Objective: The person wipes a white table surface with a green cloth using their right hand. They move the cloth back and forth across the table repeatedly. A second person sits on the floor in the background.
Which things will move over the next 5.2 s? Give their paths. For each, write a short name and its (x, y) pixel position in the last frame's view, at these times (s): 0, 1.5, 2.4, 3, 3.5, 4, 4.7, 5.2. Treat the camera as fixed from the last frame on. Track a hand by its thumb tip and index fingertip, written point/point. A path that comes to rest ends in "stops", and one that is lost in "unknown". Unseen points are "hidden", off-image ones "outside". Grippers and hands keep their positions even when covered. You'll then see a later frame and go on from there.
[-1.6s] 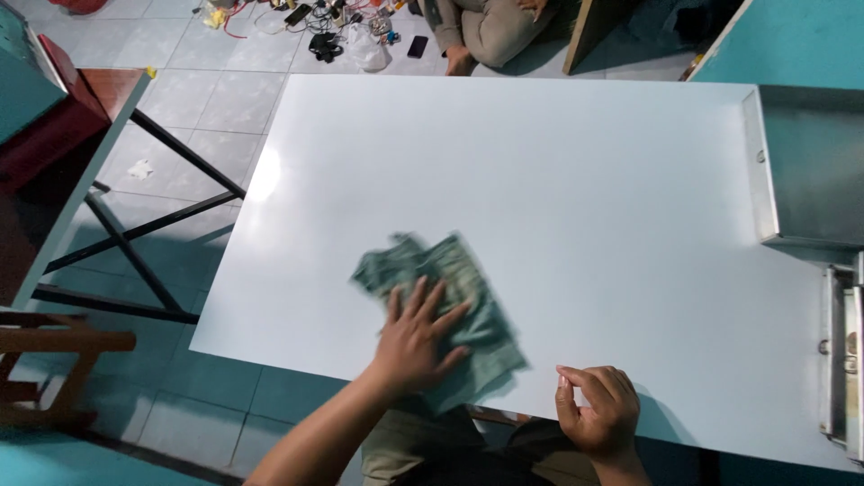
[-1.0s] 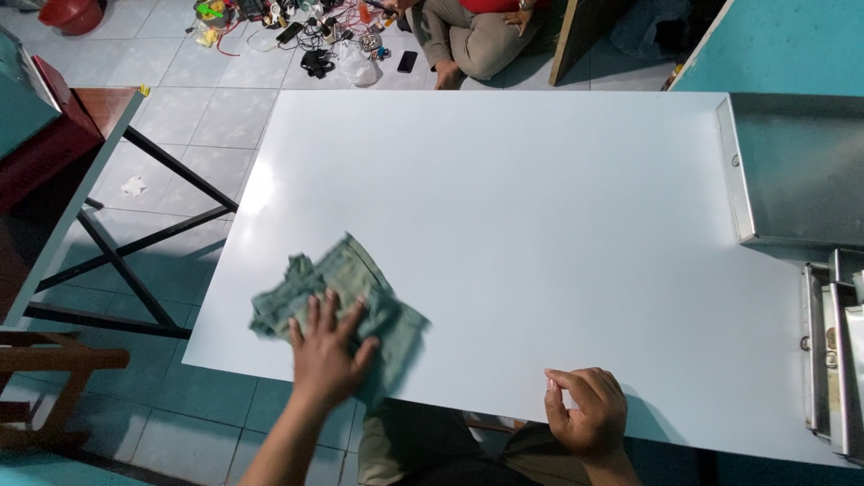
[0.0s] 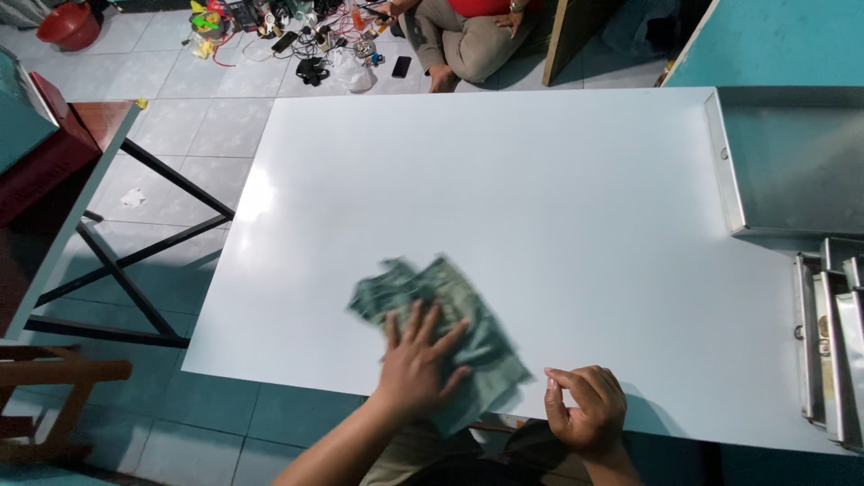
green plaid cloth: (440, 335) (390, 323) (432, 340) (422, 284) (533, 294) (431, 326) (409, 287) (523, 271)
left hand: (473, 366)/(469, 319) (418, 350)/(413, 308) (456, 377)/(458, 331) (444, 312)/(444, 271) (554, 329)/(565, 289) (454, 361)/(458, 316) (430, 311)/(430, 275) (547, 298)/(554, 262)
right hand: (555, 379)/(547, 374) (559, 383)/(553, 379) (557, 383)/(550, 380) (566, 392)/(558, 387) (568, 391)/(560, 385) (561, 392)/(554, 387) stops

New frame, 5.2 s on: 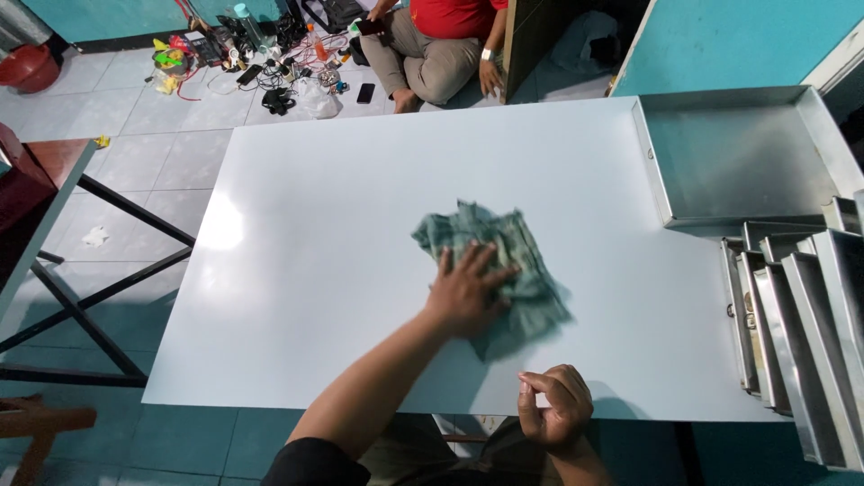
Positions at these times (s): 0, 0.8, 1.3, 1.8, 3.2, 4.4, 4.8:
green plaid cloth: (491, 274) (521, 311) (500, 289) (628, 293) (612, 290) (489, 324) (587, 216)
left hand: (515, 298)/(519, 264) (537, 373)/(550, 311) (410, 359)/(405, 345) (418, 360)/(412, 348) (416, 362)/(412, 351) (413, 364)/(409, 355) (417, 368)/(413, 361)
right hand: (529, 382)/(520, 377) (496, 364)/(513, 312) (468, 317)/(469, 279) (600, 304)/(604, 264) (582, 289)/(604, 260) (469, 349)/(464, 312) (557, 220)/(571, 193)

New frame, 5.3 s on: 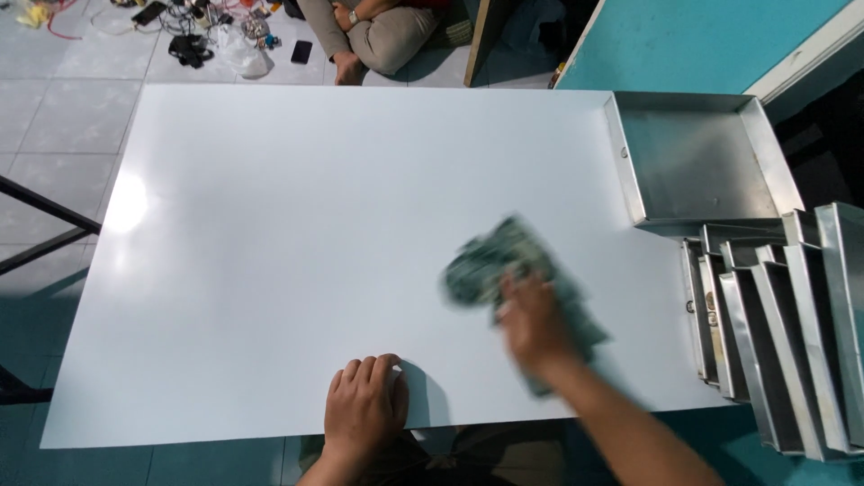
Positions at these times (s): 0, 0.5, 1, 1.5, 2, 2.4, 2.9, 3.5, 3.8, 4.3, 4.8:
green plaid cloth: (521, 292) (464, 201) (557, 206) (434, 290) (463, 179) (458, 278) (366, 240) (414, 207) (388, 311) (401, 228) (390, 267)
left hand: (399, 377)/(393, 366) (399, 381)/(395, 370) (407, 383)/(402, 371) (403, 383)/(400, 373) (407, 384)/(406, 378) (409, 383)/(407, 375) (402, 388)/(403, 379) (405, 382)/(396, 389) (394, 381)/(387, 389) (400, 385)/(393, 389) (444, 296)/(417, 244)
right hand: (506, 309)/(502, 277) (434, 216)/(437, 185) (530, 211)/(545, 186) (423, 322)/(404, 285) (431, 193)/(434, 168) (448, 298)/(434, 276) (356, 263)/(340, 232) (396, 223)/(386, 198) (385, 346)/(360, 318) (379, 250)/(375, 213) (500, 369)/(493, 351)

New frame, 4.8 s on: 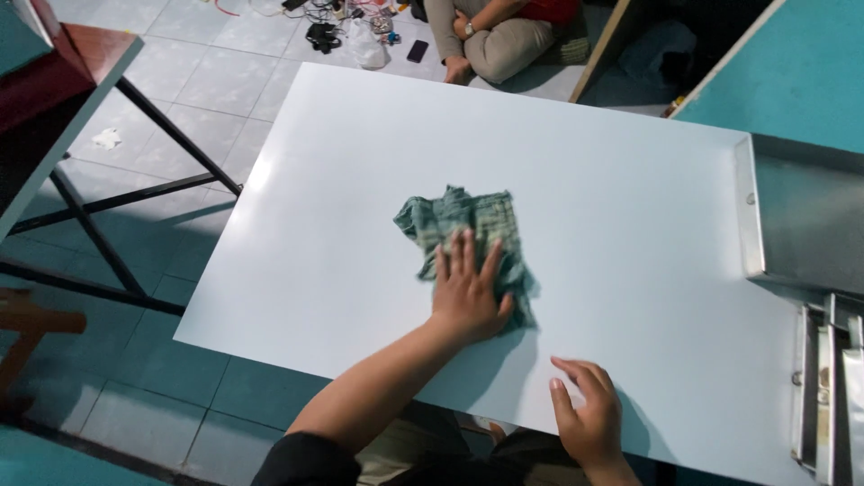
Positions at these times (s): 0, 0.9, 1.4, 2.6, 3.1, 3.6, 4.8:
green plaid cloth: (468, 254) (467, 237) (265, 221) (351, 295) (280, 212) (415, 269) (369, 223)
left hand: (515, 294)/(498, 238) (476, 278)/(489, 240) (285, 226)/(271, 198) (382, 326)/(383, 283) (297, 224)/(292, 194) (435, 301)/(449, 267) (385, 246)/(385, 212)
right hand: (558, 380)/(553, 361) (559, 381)/(552, 377) (560, 387)/(552, 383) (556, 381)/(547, 376) (563, 380)/(555, 376) (559, 376)/(550, 373) (564, 377)/(557, 371)

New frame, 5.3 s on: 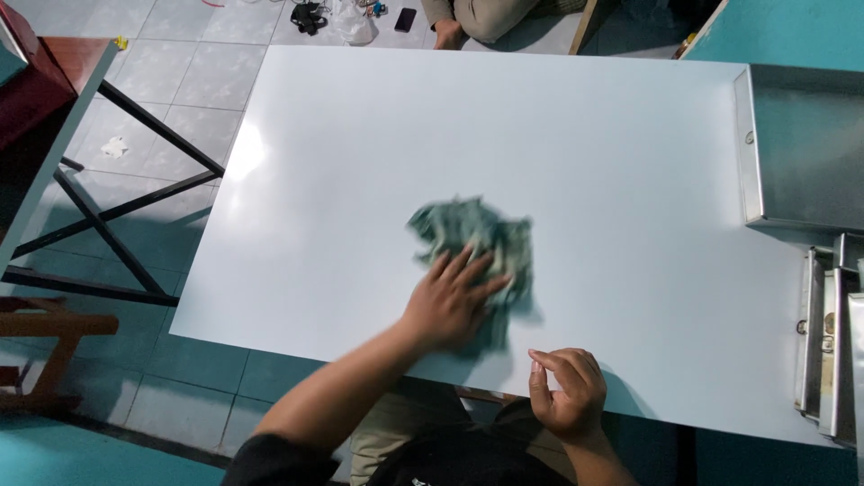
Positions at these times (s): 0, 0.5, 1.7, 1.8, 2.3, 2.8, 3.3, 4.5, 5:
green plaid cloth: (475, 267) (338, 273) (500, 246) (486, 207) (439, 311) (402, 212) (498, 293) (665, 267) (601, 325)
left hand: (494, 310)/(510, 273) (365, 308)/(360, 268) (518, 287)/(532, 250) (493, 239)/(507, 207) (460, 363)/(477, 324) (417, 237)/(419, 201) (531, 344)/(540, 300) (443, 318)/(436, 305) (436, 314)/(429, 306)
right hand: (539, 362)/(531, 355) (539, 364)/(532, 358) (545, 379)/(537, 369) (546, 377)/(539, 369) (538, 383)/(530, 374) (541, 384)/(533, 374) (547, 382)/(534, 372) (648, 291)/(651, 237) (585, 357)/(584, 314)

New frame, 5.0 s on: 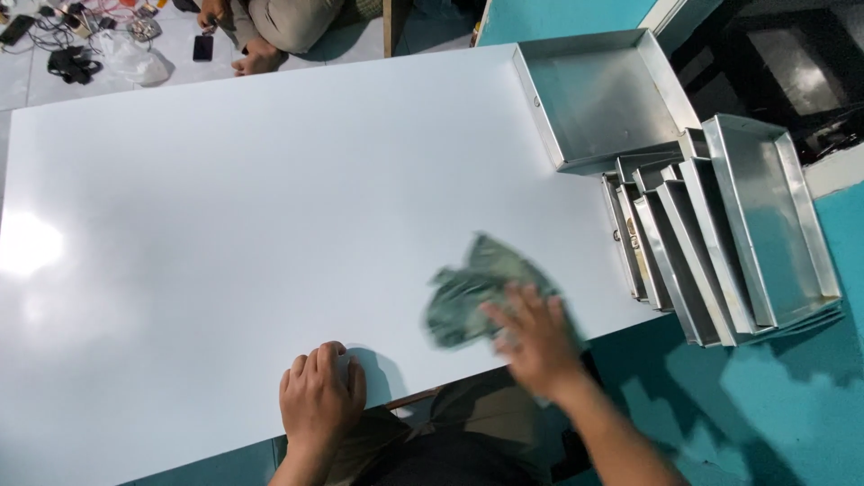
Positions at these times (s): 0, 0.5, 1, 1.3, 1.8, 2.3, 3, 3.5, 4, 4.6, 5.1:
green plaid cloth: (499, 308) (464, 243) (554, 248) (445, 278) (509, 211) (442, 289) (399, 259) (466, 142) (469, 225) (339, 259) (425, 154)
left hand: (348, 363)/(338, 357) (349, 363)/(338, 355) (355, 370)/(343, 360) (351, 370)/(340, 358) (358, 374)/(346, 363) (353, 376)/(344, 366) (355, 375)/(347, 368) (362, 378)/(352, 370) (365, 377)/(354, 369) (366, 383)/(354, 368) (367, 381)/(358, 377)
right hand: (496, 341)/(482, 304) (456, 277)/(440, 242) (546, 266)/(541, 233) (441, 319)/(418, 283) (495, 230)/(496, 192) (440, 329)/(432, 286) (398, 303)/(384, 260) (444, 160)/(456, 127) (465, 247)/(461, 211) (336, 303)/(324, 258) (391, 179)/(402, 146)

